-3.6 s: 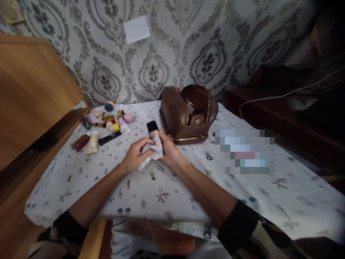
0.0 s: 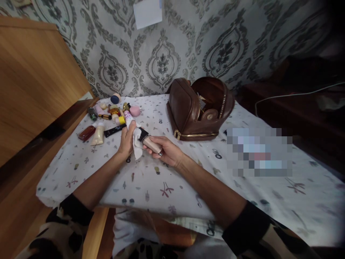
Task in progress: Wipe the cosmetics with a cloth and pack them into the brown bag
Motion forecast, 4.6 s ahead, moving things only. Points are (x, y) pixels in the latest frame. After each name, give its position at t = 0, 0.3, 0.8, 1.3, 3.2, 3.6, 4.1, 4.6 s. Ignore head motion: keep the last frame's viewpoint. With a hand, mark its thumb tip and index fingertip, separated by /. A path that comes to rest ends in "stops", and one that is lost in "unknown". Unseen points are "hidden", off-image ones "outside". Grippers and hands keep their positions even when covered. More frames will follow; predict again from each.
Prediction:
beige foundation bottle with black cap: (150, 142) (150, 143) (154, 135) (152, 138) (149, 131) (158, 126) (171, 98) hidden
left hand: (135, 120)/(137, 129) (135, 119)/(136, 128) (142, 130)/(145, 130) (143, 125)/(146, 125) (145, 124)/(143, 122) (162, 124)/(161, 119) (179, 92)/(167, 85) unknown
right hand: (147, 138)/(145, 142) (148, 138)/(145, 141) (154, 132)/(151, 134) (150, 134)/(148, 137) (158, 125)/(153, 132) (164, 126)/(159, 127) (184, 114)/(170, 119) (176, 122)/(167, 123)

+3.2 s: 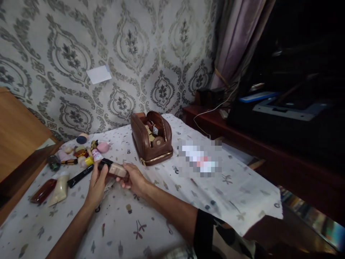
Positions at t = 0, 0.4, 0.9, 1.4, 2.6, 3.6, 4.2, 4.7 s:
beige foundation bottle with black cap: (114, 168) (119, 162) (120, 140) hidden (160, 130) stops
dark red bottle with white cap: (44, 191) (44, 191) (44, 191) (44, 191) (44, 191) (44, 191) (44, 186) (72, 177)
left hand: (107, 164)/(107, 160) (119, 162)/(119, 156) (123, 136)/(117, 130) unknown
right hand: (122, 160)/(117, 168) (127, 159)/(122, 162) (139, 146)/(129, 153) (137, 152)/(128, 156) (135, 154)/(127, 159) (128, 159)/(124, 161) stops

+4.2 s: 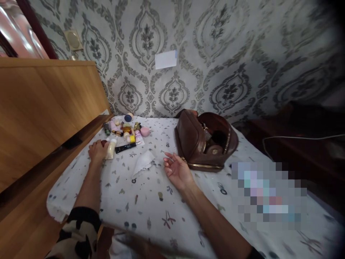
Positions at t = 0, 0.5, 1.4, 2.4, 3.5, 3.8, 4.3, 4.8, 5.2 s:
white wiping cloth: (144, 162) (144, 162) (140, 167) (165, 150) (159, 155) (162, 157) (155, 157) (153, 155) (155, 152)
dark red bottle with white cap: (102, 144) (121, 147) (168, 153) (167, 164) (171, 157) (172, 157) (169, 157) (170, 157) (166, 163)
right hand: (172, 153)/(168, 153) (170, 153)/(166, 154) (175, 149)/(165, 150) (174, 148)/(160, 153) (174, 149)/(163, 152) (175, 148)/(164, 150) (173, 148)/(161, 151) (175, 147)/(167, 153) (168, 153)/(159, 155)

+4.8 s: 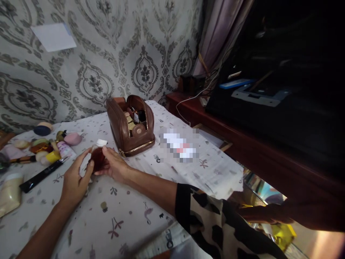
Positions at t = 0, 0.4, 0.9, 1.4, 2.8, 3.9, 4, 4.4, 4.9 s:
white wiping cloth: (85, 165) (81, 161) (71, 164) (76, 160) (73, 170) (72, 174) (73, 170) (86, 166) (77, 171)
dark red bottle with white cap: (98, 158) (92, 168) (87, 171) (88, 174) (89, 162) (88, 168) (87, 171) (92, 168) (89, 156)
left hand: (93, 162)/(91, 149) (85, 165)/(79, 144) (78, 159)/(81, 165) (77, 163)/(83, 151) (75, 157)/(79, 166) (69, 157)/(83, 162) (68, 159)/(84, 158) (97, 174)/(97, 149) (85, 160)/(88, 152)
right hand: (100, 144)/(97, 154) (89, 155)/(86, 161) (86, 159)/(85, 168) (79, 167)/(82, 167) (86, 163)/(92, 159) (82, 169)/(90, 167) (79, 174)/(89, 172) (81, 173)/(89, 168) (90, 156)/(96, 156)

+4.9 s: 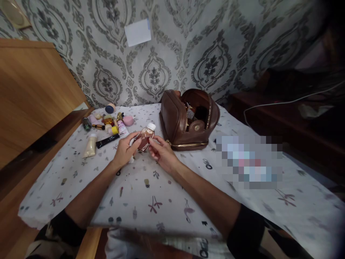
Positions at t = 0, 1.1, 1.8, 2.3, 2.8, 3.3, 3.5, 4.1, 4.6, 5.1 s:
white wiping cloth: (133, 146) (140, 145) (144, 142) (137, 140) (138, 140) (135, 147) (135, 145) (140, 145) (132, 139) (142, 144)
dark red bottle with white cap: (146, 137) (150, 139) (150, 145) (144, 143) (146, 144) (146, 144) (146, 145) (148, 144) (144, 143) (148, 145)
left hand: (141, 140)/(142, 134) (143, 139)/(145, 129) (148, 148)/(149, 128) (146, 144)/(146, 130) (145, 143)/(147, 130) (139, 144)/(142, 131) (140, 137)/(140, 134) (143, 139)/(147, 136) (131, 132)/(132, 142) (151, 151)/(153, 136)
right hand: (149, 138)/(149, 140) (148, 139)/(148, 137) (141, 144)/(145, 140) (146, 142)/(144, 142) (145, 142)/(148, 143) (147, 139)/(149, 141) (145, 142)/(146, 143) (148, 137)/(147, 142) (143, 148)/(145, 136) (148, 137)/(148, 141)

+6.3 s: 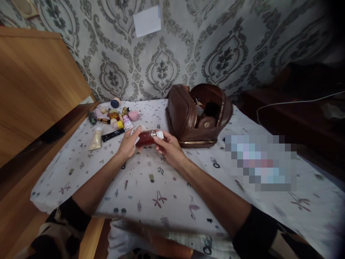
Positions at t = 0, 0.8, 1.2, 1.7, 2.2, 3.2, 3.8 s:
white wiping cloth: (136, 136) (151, 138) (139, 138) (144, 141) (153, 143) (165, 167) (165, 154)
dark red bottle with white cap: (147, 138) (157, 138) (152, 137) (152, 137) (152, 136) (159, 145) (161, 121)
left hand: (143, 126)/(145, 133) (151, 140)/(157, 131) (143, 127)/(146, 133) (145, 127)/(151, 143) (159, 143)/(151, 160) (157, 154)/(165, 134) (162, 125)/(159, 106)
right hand: (153, 136)/(155, 132) (155, 135)/(157, 134) (150, 141)/(158, 133) (151, 144)/(153, 134) (154, 137)/(160, 134) (166, 130)/(160, 134) (201, 123)/(193, 113)

